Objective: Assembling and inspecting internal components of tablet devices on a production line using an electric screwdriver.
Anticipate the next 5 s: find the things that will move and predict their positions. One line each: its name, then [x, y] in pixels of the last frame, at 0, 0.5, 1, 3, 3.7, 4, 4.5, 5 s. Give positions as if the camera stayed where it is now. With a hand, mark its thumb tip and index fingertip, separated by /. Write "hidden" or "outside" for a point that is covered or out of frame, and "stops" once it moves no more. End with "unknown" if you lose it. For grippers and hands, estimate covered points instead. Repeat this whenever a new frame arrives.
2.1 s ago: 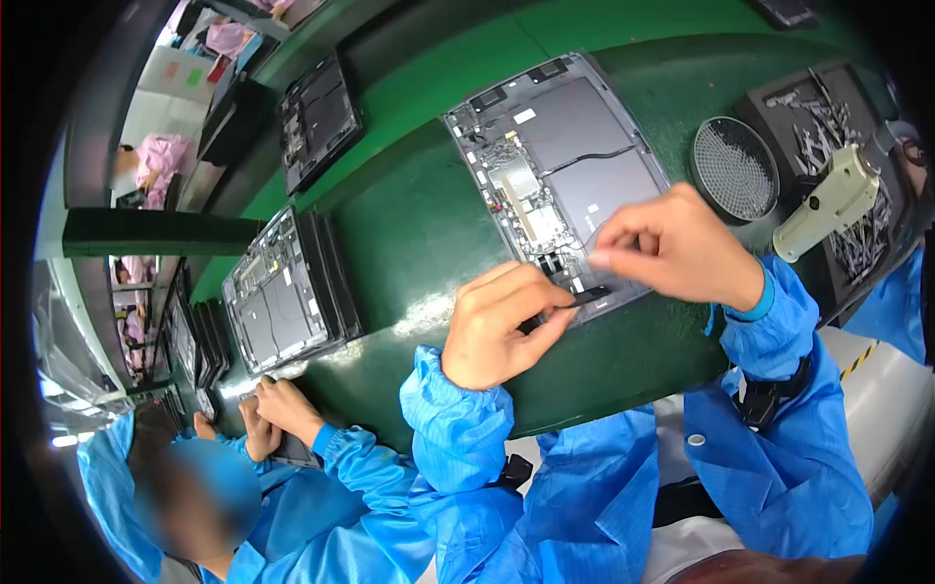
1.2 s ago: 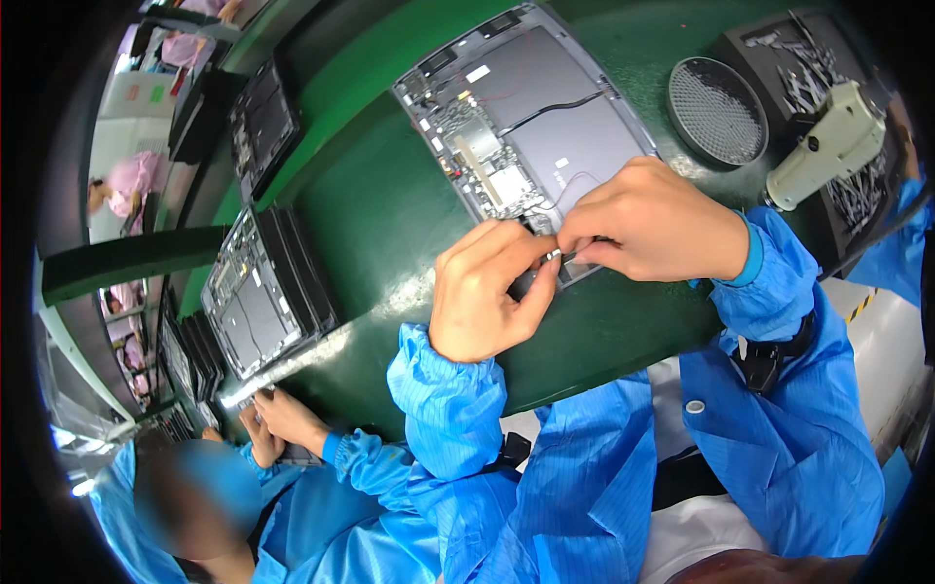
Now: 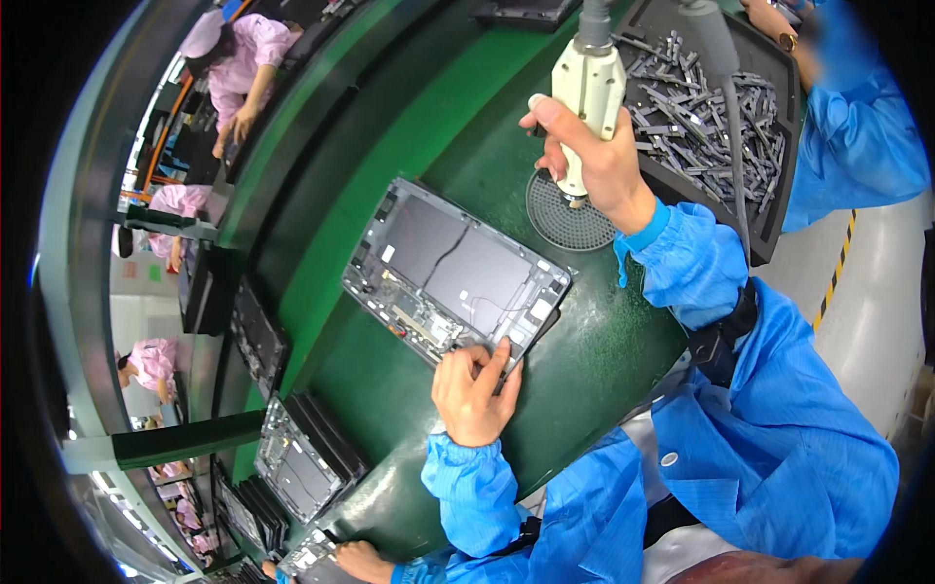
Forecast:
cream electric screwdriver: [587, 109] [591, 107] [628, 92] [580, 115] [583, 101] [582, 100] [583, 99] [501, 299]
left hand: [509, 363]/[504, 345] [514, 365]/[504, 346] [521, 353]/[512, 343] [429, 359]/[435, 368] [444, 358]/[459, 379] [460, 358]/[460, 379] [481, 360]/[470, 385] [485, 351]/[471, 374]
right hand: [536, 100]/[530, 119] [535, 108]/[533, 126] [587, 76]/[549, 101] [524, 117]/[523, 129] [532, 98]/[530, 116] [533, 94]/[530, 114] [539, 81]/[537, 101] [498, 277]/[452, 295]

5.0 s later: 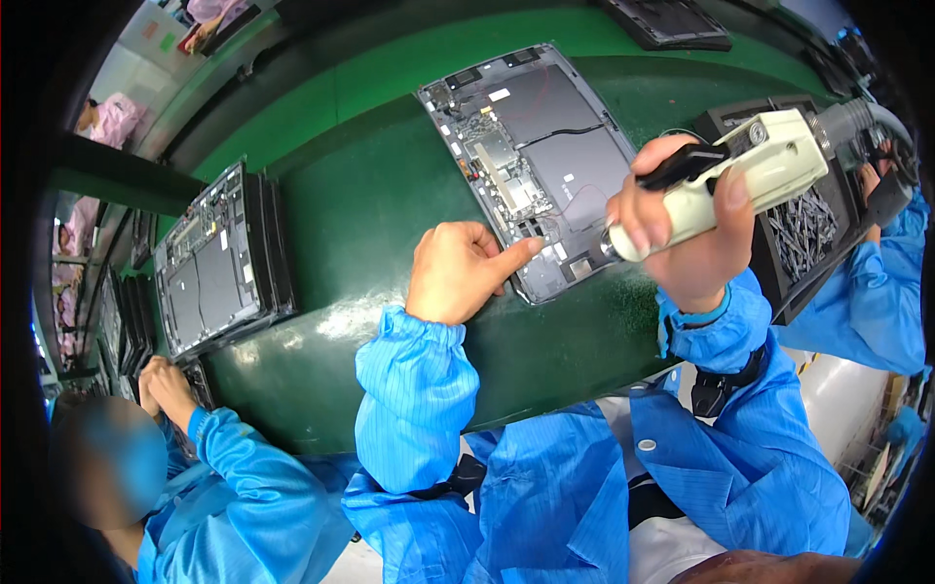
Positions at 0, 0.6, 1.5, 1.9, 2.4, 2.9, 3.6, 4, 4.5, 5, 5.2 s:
open gray tablet chassis: [538, 168] [538, 168] [545, 172] [545, 169] [429, 56] [382, 16] stops
open gray tablet chassis: [665, 20] [665, 20] [665, 20] [665, 20] [665, 20] [665, 20] [665, 20] [665, 20] [585, 12] [545, 93] [516, 147]
cream electric screwdriver: [723, 182] [676, 235] [781, 199] stops
left hand: [527, 250]/[490, 267] [533, 252]/[488, 273] [523, 244]/[500, 264] [494, 214]/[490, 251] [377, 159]/[413, 180] [414, 172]/[416, 185] [463, 156]/[455, 167] [549, 79]/[543, 70] [525, 59]/[523, 44] [549, 199]/[537, 188] [494, 173]/[446, 184]
right hand: [753, 163]/[635, 152] [647, 293]/[573, 241] [670, 269]/[681, 237] [637, 232]/[622, 235] [525, 61]/[512, 69] [533, 160]/[518, 148] [510, 194]/[508, 194] [552, 162]/[547, 172] [544, 152]/[534, 159] [574, 131]/[583, 108] [582, 172]/[575, 113]

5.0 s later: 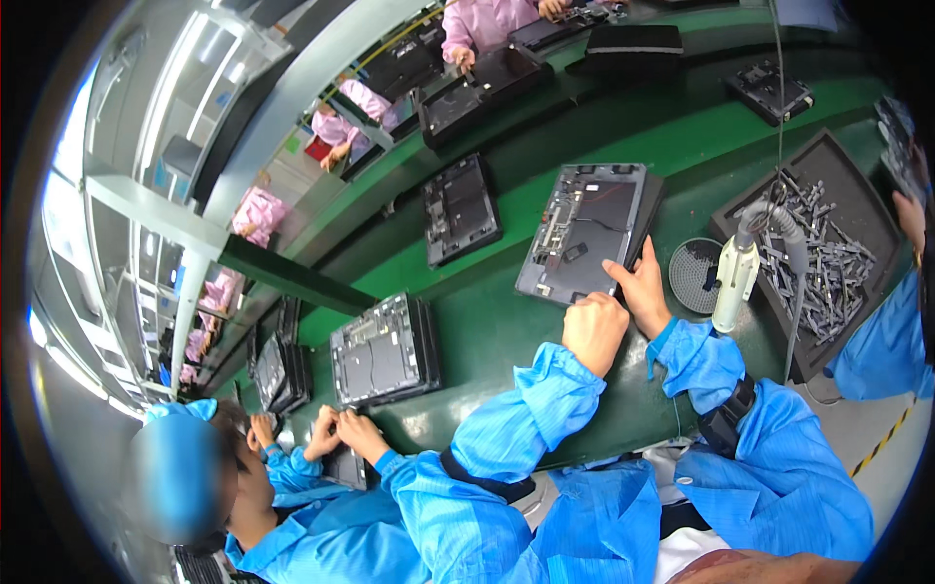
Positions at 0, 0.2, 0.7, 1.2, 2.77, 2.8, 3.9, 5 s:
open gray tablet chassis: [587, 234] [569, 280] [579, 291] [588, 286] stops
cream electric screwdriver: [735, 282] [735, 282] [735, 282] [735, 282] [735, 282] [735, 282] [735, 282] [742, 217]
small black component: [576, 253] [576, 253] [576, 253] [608, 324] [592, 361] [592, 361] [595, 357] [602, 357]
left hand: [595, 313]/[586, 306] [554, 302]/[528, 309] [540, 311]/[538, 308] [538, 316]/[532, 309] [575, 357]/[568, 354] [575, 356]/[567, 354] [581, 367]/[584, 355] [588, 363]/[589, 353]
right hand: [610, 259]/[623, 233] [619, 288]/[614, 241] [633, 280]/[631, 260] [604, 331]/[616, 314] [619, 311]/[619, 302] [617, 314]/[618, 305] [618, 364]/[616, 352] [711, 202]/[700, 205]

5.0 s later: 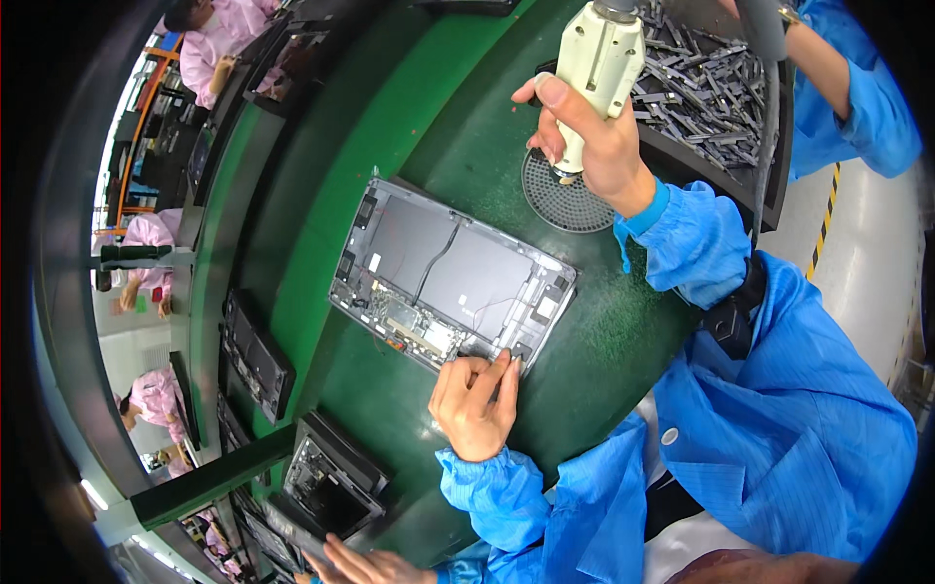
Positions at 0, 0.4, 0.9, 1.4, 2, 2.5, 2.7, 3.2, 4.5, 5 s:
cream electric screwdriver: [596, 80] [599, 83] [596, 85] [620, 83] [520, 333] [483, 396] [514, 288] [589, 95] [468, 416] [445, 456]
left hand: [510, 365]/[502, 358] [514, 362]/[507, 352] [515, 358]/[508, 354] [526, 368]/[512, 353] [535, 365]/[519, 349] [534, 366]/[520, 349] [536, 366]/[518, 347] [507, 368]/[498, 363] [491, 338]/[449, 351] [492, 338]/[449, 347]
right hand: [539, 85]/[523, 99] [539, 89]/[527, 103] [546, 78]/[530, 99] [594, 50]/[547, 75] [585, 296]/[483, 302] [512, 412]/[482, 347] [567, 233]/[451, 241] [552, 85]/[535, 97] [543, 361]/[464, 350] [487, 426]/[466, 378]

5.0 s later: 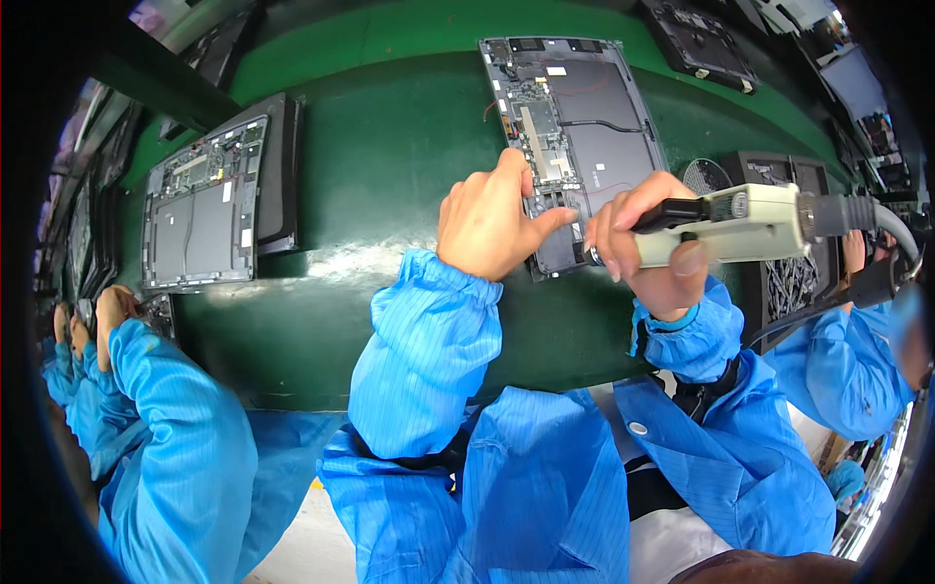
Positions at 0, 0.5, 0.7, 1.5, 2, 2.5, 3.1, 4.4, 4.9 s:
open gray tablet chassis: [576, 146] [576, 146] [587, 148] [477, 10] outside stops
open gray tablet chassis: [701, 45] [701, 45] [701, 45] [701, 45] [701, 45] [701, 45] [701, 45] [675, 8] [664, 9]
cream electric screwdriver: [716, 228] [782, 231] [791, 247] stops
left hand: [560, 221]/[519, 188] [581, 227]/[518, 170] [590, 239]/[514, 140] [407, 99]/[404, 115] [431, 105]/[426, 120] [462, 84]/[455, 99] [469, 83]/[465, 93] [578, 51]/[582, 35] [575, 74]/[571, 65]
right hand: [690, 252]/[623, 209] [765, 211]/[742, 195] [751, 263]/[768, 245] [558, 34]/[543, 41] [545, 117]/[539, 100] [533, 144]/[518, 145] [549, 126]/[540, 137] [571, 100]/[563, 101] [621, 84]/[615, 91]

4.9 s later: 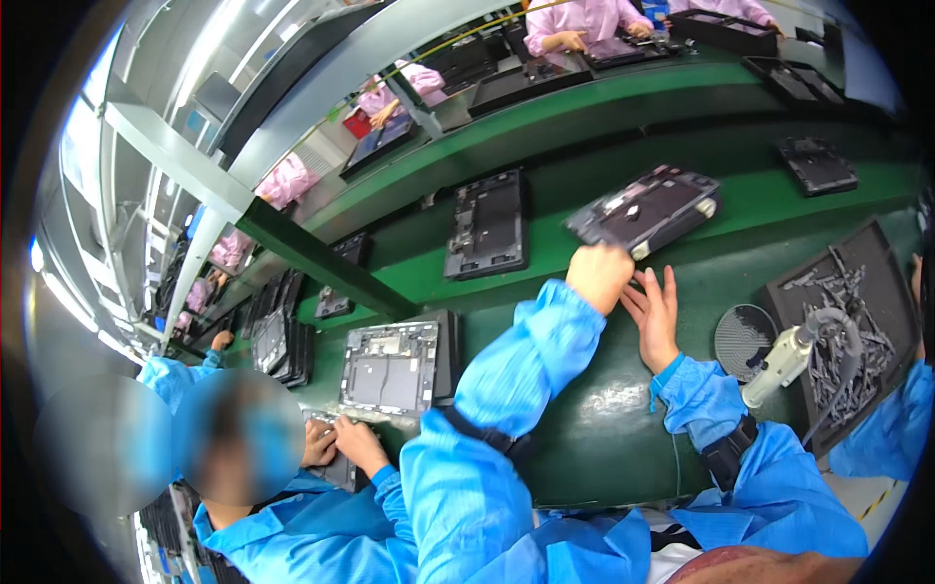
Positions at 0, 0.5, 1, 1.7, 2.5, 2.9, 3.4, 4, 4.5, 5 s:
open gray tablet chassis: [644, 210] [604, 315] [610, 344] [608, 343] [608, 343] [608, 343] [608, 343] [617, 338] [625, 335] [635, 337]
small black component: [653, 188] [653, 188] [653, 188] [634, 334] [621, 407] [609, 419] [603, 413] hidden hidden hidden
left hand: [616, 275]/[612, 269] [551, 326]/[539, 321] [565, 351]/[558, 336] [563, 349]/[560, 330] [565, 369]/[555, 330] [574, 373]/[575, 361] [585, 409]/[592, 400] [598, 429]/[610, 405] [605, 424]/[614, 406] [629, 411]/[629, 401]
right hand: [646, 274]/[660, 268] [654, 332]/[663, 300] [672, 351]/[677, 334] [630, 348]/[634, 336] [616, 415]/[619, 404] [617, 414]/[608, 408] [620, 412]/[610, 410] [666, 385]/[678, 349] [657, 419]/[665, 385] [755, 342]/[748, 333]

